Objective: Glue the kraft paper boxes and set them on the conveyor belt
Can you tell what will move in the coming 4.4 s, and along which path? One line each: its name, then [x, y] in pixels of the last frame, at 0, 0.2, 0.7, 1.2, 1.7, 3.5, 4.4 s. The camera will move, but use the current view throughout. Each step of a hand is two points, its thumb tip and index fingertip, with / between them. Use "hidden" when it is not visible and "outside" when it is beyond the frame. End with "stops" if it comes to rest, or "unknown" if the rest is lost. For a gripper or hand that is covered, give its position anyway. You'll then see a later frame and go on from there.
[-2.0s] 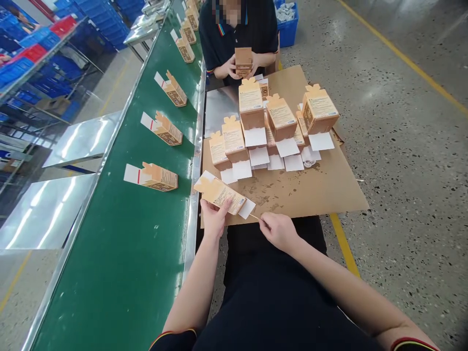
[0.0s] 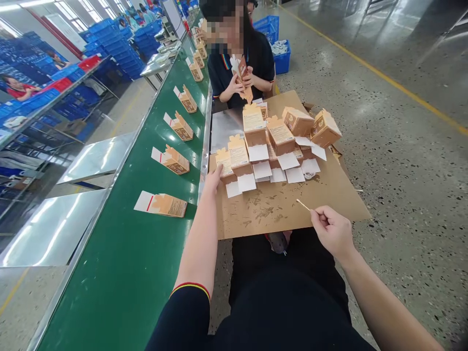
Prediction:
thin wooden glue stick: [304, 206] [311, 207] [258, 220] [248, 219] [274, 211] [313, 174] [257, 223]
kraft paper box: [224, 165] [218, 169] [213, 203] [215, 204] [227, 208] [180, 145] [180, 145]
kraft paper box: [238, 154] [238, 154] [238, 154] [238, 154] [238, 154] [228, 157] [228, 197]
left hand: [222, 165]/[217, 168] [220, 173]/[216, 175] [219, 209]/[209, 201] [225, 210]/[210, 203] [239, 217]/[216, 210] [225, 161]/[222, 158] [238, 204]/[225, 194]
right hand: [309, 210]/[316, 224] [318, 212]/[324, 227] [270, 224]/[275, 235] [253, 221]/[257, 230] [281, 215]/[285, 227] [317, 174]/[321, 179] [263, 225]/[266, 235]

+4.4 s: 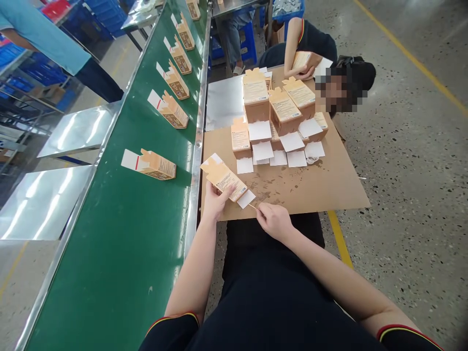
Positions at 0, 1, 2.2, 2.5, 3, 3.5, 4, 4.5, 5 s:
thin wooden glue stick: [253, 207] [276, 199] [313, 196] [318, 196] [314, 161] [315, 159] [254, 206] [254, 196] [275, 200]
kraft paper box: [224, 179] [241, 190] [155, 168] stops
kraft paper box: hidden hidden [221, 130] [215, 126] [201, 185] [214, 187] [215, 195] [217, 199] [231, 202]
left hand: [234, 187]/[221, 176] [248, 200]/[229, 189] [216, 124]/[214, 132] [222, 143]/[210, 140] [189, 198]/[197, 184] [220, 203]/[215, 187] [224, 210]/[216, 190] [228, 215]/[222, 200] [232, 219]/[229, 206]
right hand: [259, 209]/[261, 218] [285, 204]/[288, 216] [320, 203]/[320, 216] [326, 204]/[324, 216] [320, 166]/[325, 173] [319, 156]/[328, 165] [261, 209]/[267, 216] [263, 198]/[268, 206] [283, 205]/[287, 215]

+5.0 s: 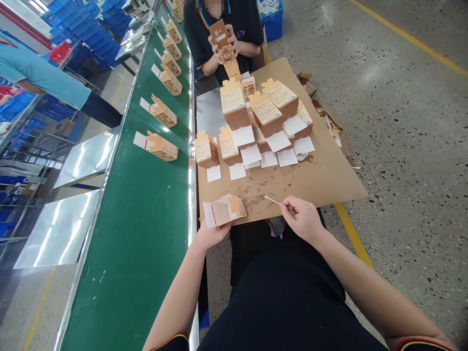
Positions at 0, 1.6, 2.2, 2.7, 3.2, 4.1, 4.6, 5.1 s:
thin wooden glue stick: [273, 201] [322, 193] [306, 155] [264, 202] [260, 197] [286, 190] [316, 164] [307, 155]
kraft paper box: [226, 210] [153, 141] stops
kraft paper box: [206, 149] [205, 151] [209, 191] [212, 191] [218, 194] [153, 212] [149, 198] [149, 198]
kraft paper box: hidden [208, 127] [208, 127] [208, 127] [208, 127] [208, 127] [213, 155] [206, 197]
left hand: [234, 225]/[230, 212] [207, 153]/[206, 156] [221, 200]/[211, 186] [228, 200]/[218, 191] [237, 205]/[221, 193] [176, 219]/[151, 226] [211, 157]/[212, 163] [212, 204]/[211, 197]
right hand: [281, 204]/[287, 215] [330, 197]/[334, 211] [305, 155]/[315, 160] [274, 202]/[279, 211] [268, 202]/[271, 211] [295, 196]/[300, 207] [321, 171]/[330, 182] [310, 155]/[319, 159]

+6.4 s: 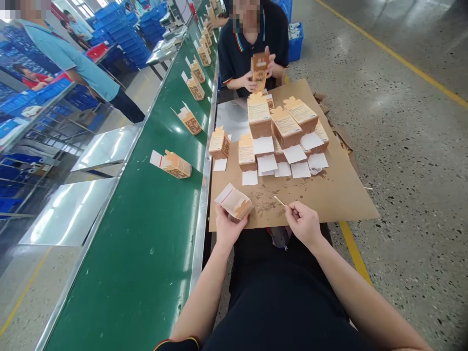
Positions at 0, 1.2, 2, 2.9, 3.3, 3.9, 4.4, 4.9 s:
thin wooden glue stick: [280, 202] [305, 205] [256, 214] [284, 202] [297, 202] [305, 207] [265, 214] [266, 207]
kraft paper box: [235, 203] [185, 113] stops
kraft paper box: [219, 143] [213, 139] [226, 187] [176, 200] [181, 132] stops
kraft paper box: hidden hidden hidden [218, 135] [218, 135] [213, 136] [228, 190] [234, 190]
left hand: [243, 214]/[222, 205] [217, 145]/[211, 146] [234, 200]/[222, 190] [198, 206]/[173, 207] [184, 217]/[160, 219] [214, 140]/[209, 143] [238, 198]/[228, 188] [247, 200]/[232, 191]
right hand: [287, 207]/[293, 219] [311, 212]/[315, 224] [261, 216]/[265, 224] [289, 206]/[294, 217] [302, 208]/[307, 219] [312, 214]/[316, 227] [274, 218]/[276, 228] [272, 210]/[274, 220]

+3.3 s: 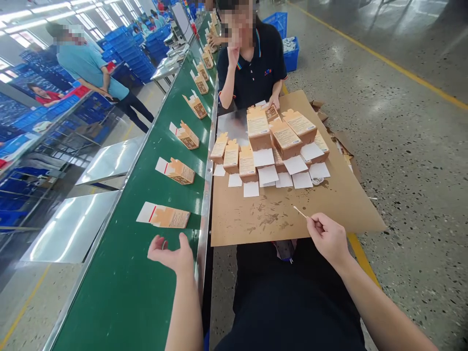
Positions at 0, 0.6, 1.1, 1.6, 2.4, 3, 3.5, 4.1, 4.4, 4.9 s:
thin wooden glue stick: [300, 212] [309, 217] [268, 225] [268, 216] [288, 213] [321, 179] [325, 177] [264, 225] [261, 228] [285, 213]
kraft paper box: [219, 148] [214, 147] [229, 202] [235, 202] [215, 195] [185, 185] stops
kraft paper box: [231, 156] [231, 156] [231, 156] [231, 156] [231, 156] [231, 156] [232, 155] [226, 205] [228, 205] [242, 214]
left hand: [186, 228]/[162, 232] [215, 151]/[210, 153] [240, 209]/[230, 198] [249, 210]/[234, 201] unknown
right hand: [306, 218]/[311, 230] [316, 224]/[321, 238] [277, 228]/[280, 239] [275, 220]/[277, 230] [295, 218]/[301, 230] [329, 183]/[334, 190] [329, 181]/[332, 186] [273, 229]/[277, 239] [267, 229]/[271, 238] [292, 219]/[297, 230]

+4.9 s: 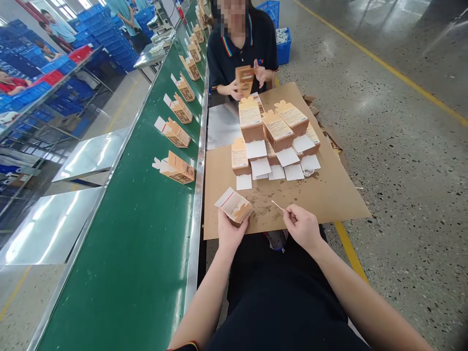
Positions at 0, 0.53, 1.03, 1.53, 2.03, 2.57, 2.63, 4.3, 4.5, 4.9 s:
thin wooden glue stick: [278, 206] [281, 200] [316, 194] [319, 174] [317, 169] [255, 220] [259, 216] [320, 190] [321, 177] [270, 213]
kraft paper box: [235, 207] [145, 224] [158, 187] stops
kraft paper box: hidden [216, 154] [216, 154] [215, 160] [221, 196] [223, 200] [223, 200] [159, 197] stops
kraft paper box: hidden hidden hidden hidden hidden hidden hidden [215, 152] [215, 166] [217, 200]
left hand: [247, 217]/[231, 205] [172, 219]/[147, 224] [181, 215]/[169, 215] [215, 164]/[210, 162] [227, 203]/[220, 197] [231, 207]/[218, 200] [234, 209]/[219, 201] [204, 152]/[201, 152] unknown
right hand: [284, 211]/[289, 221] [288, 205]/[294, 216] [321, 198]/[326, 211] [325, 179]/[332, 186] [318, 172]/[324, 177] [261, 221]/[265, 231] [265, 218]/[269, 227] [327, 196]/[332, 209] [328, 182]/[336, 194] [279, 217]/[283, 228]

